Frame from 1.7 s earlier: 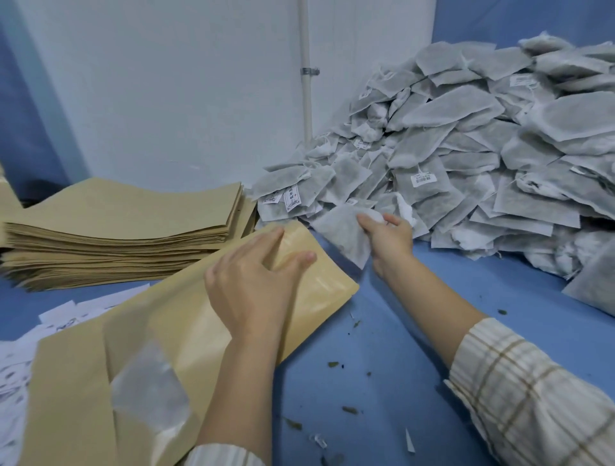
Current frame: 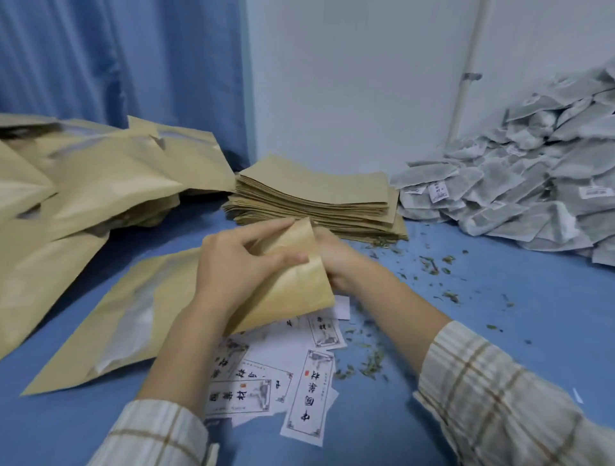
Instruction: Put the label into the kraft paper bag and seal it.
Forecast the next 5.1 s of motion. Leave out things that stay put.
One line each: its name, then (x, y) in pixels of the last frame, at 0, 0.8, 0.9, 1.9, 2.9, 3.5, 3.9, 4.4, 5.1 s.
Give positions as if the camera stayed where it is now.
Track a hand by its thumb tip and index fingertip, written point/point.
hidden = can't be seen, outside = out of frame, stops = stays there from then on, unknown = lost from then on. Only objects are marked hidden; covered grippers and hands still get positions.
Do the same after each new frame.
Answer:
kraft paper bag with window: (183, 303) (162, 309) (162, 308) (242, 296) (415, 212) (526, 192) (543, 192) (544, 181) (538, 169)
white paper label: (339, 307) (350, 267) (358, 254) hidden hidden hidden hidden hidden hidden
left hand: (309, 253)/(298, 214) (290, 258)/(276, 224) (293, 260)/(279, 225) (370, 296)/(368, 252) (435, 178)/(434, 138) (450, 58)/(448, 56) (515, 36)/(512, 35) (510, 28)/(514, 31) (473, 10)/(470, 56)
right hand: (289, 245)/(280, 249) (366, 276)/(360, 262) (376, 266)/(372, 252) (362, 266)/(357, 225) (530, 176)/(537, 160) outside (614, 49)/outside (538, 36)/(588, 28) (553, 53)/outside

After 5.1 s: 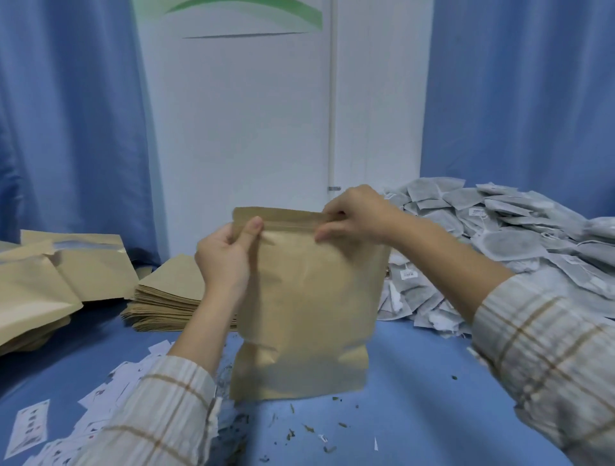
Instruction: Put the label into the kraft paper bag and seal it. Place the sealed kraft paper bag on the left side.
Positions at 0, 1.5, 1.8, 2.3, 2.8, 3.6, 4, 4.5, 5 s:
kraft paper bag with window: (306, 303) (279, 389) (308, 410) (342, 373) (276, 320) outside outside stops
kraft paper bag with window: (175, 277) (175, 277) (175, 277) (175, 277) (175, 277) (175, 277) (175, 277) (203, 284) (184, 312)
left hand: (260, 214)/(259, 242) (403, 347)/(403, 347) (443, 451)/(443, 426) (388, 462)/(385, 434) (302, 391)/(310, 382) outside unknown
right hand: (307, 235)/(343, 222) (382, 323)/(378, 336) (407, 410)/(406, 417) (415, 375)/(407, 339) (358, 343)/(360, 306) outside (118, 318)/(107, 328) (230, 316)/(228, 292) (227, 349)/(223, 343)

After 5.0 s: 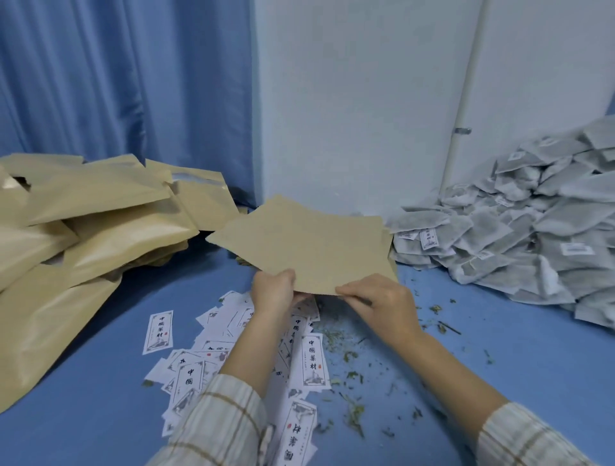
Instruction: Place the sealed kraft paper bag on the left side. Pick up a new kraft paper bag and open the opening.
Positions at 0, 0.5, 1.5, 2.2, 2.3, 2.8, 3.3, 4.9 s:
kraft paper bag with window: (307, 248) (308, 264) (436, 329) (452, 388) (453, 388) (429, 378) (428, 378) (429, 354)
left hand: (288, 278)/(287, 274) (285, 282)/(273, 278) (399, 378)/(418, 316) (579, 372)/(572, 376) (572, 376)/(572, 388) (536, 357)/(534, 386) (507, 361)/(520, 386) (541, 370)/(537, 371)
right hand: (339, 298)/(337, 291) (411, 278)/(396, 278) (508, 325)/(500, 324) (539, 354)/(529, 366) (539, 351)/(522, 364) (531, 348)/(534, 372) (543, 358)/(539, 371) (579, 382)/(579, 373)

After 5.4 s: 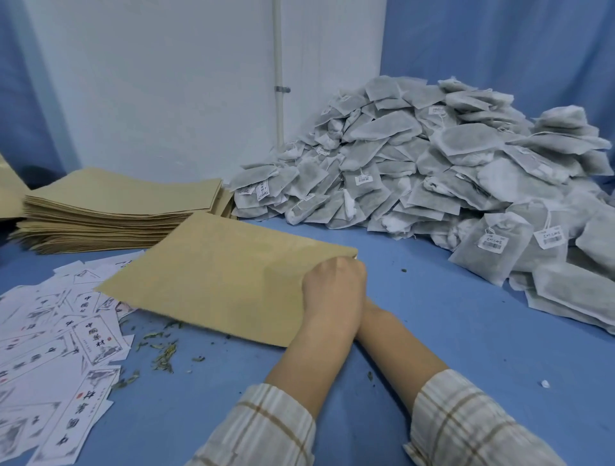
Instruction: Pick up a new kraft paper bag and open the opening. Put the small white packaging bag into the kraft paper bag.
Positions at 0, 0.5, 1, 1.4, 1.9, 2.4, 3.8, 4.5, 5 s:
kraft paper bag with window: (235, 279) (232, 282) (228, 308) (308, 291) (324, 279) (314, 281) (306, 288) (298, 282) (309, 286)
small white sachet: (492, 246) (492, 246) (492, 246) (492, 246) (472, 248) (443, 252) hidden hidden hidden
small white sachet: (543, 231) (543, 231) (543, 231) (543, 231) (543, 231) (543, 231) (518, 236) (434, 246) hidden
left hand: (347, 291)/(343, 280) (369, 264)/(349, 241) (346, 262)/(344, 239) (419, 245)/(412, 223) (423, 248)/(418, 225) (412, 244)/(407, 220) (409, 245)/(402, 223) (394, 232)/(389, 212) (407, 237)/(404, 216)

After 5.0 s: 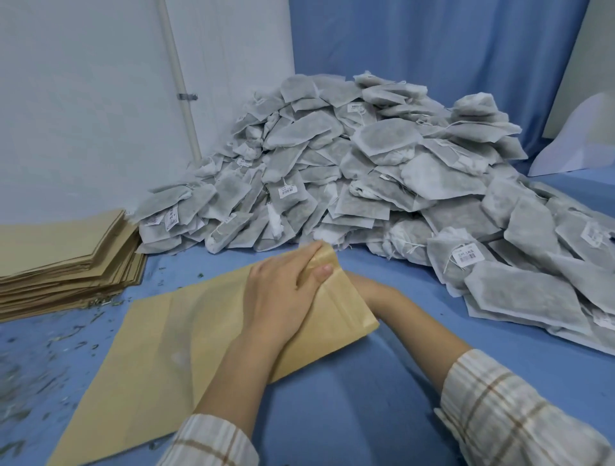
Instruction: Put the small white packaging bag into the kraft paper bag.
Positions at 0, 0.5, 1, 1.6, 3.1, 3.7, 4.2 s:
kraft paper bag with window: (211, 346) (215, 316) (210, 317) (225, 303) (214, 308) (237, 294) (210, 308)
small white sachet: (384, 190) (384, 190) (351, 198) hidden hidden hidden hidden
small white sachet: hidden hidden (388, 193) (388, 193) (353, 214) hidden hidden
left hand: (327, 262)/(322, 235) (307, 233)/(297, 220) (304, 229)/(296, 217) (318, 221)/(313, 202) (309, 230)/(304, 212) (333, 238)/(333, 214) (310, 233)/(306, 214)
right hand: (315, 286)/(316, 294) (370, 213)/(377, 198) (375, 197)/(368, 202) (318, 233)/(316, 246) (369, 204)/(367, 215) (317, 257)/(314, 257) (337, 236)/(353, 196)

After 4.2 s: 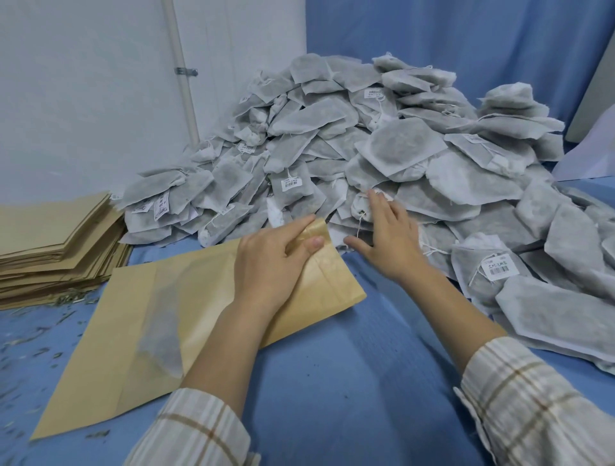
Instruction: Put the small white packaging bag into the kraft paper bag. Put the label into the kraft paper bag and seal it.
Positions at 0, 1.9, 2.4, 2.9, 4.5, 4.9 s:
kraft paper bag with window: (197, 317) (250, 304) (161, 316) hidden hidden hidden
left hand: (320, 233)/(316, 210) (369, 246)/(370, 219) (319, 224)/(325, 192) outside outside outside
right hand: (347, 237)/(368, 192) (352, 281)/(348, 265) unknown

